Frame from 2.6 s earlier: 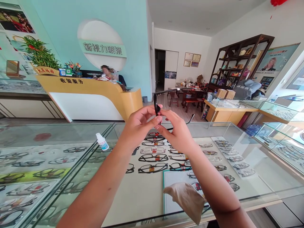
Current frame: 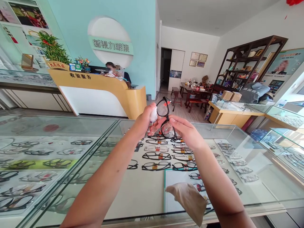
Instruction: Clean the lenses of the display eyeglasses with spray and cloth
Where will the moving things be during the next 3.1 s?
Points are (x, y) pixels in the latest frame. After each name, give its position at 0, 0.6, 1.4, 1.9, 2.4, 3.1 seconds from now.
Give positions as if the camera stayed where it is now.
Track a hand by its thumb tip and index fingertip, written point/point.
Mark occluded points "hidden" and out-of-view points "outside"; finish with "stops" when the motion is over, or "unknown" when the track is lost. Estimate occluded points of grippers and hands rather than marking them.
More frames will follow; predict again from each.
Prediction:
black-framed eyeglasses: (166, 118) (176, 110) (175, 111) (177, 110) (188, 119) (198, 127)
small white spray bottle: (153, 117) (153, 118) (160, 123) (145, 115) (105, 132) (104, 139)
left hand: (157, 102)/(156, 124) (159, 102)/(155, 126) (167, 112)/(173, 113) (146, 97)/(150, 122) (117, 134)/(108, 136) (114, 139)/(103, 135)
right hand: (168, 119)/(162, 127) (179, 109)/(169, 113) (177, 110)/(172, 115) (181, 108)/(170, 111) (193, 117)/(183, 120) (202, 127)/(195, 128)

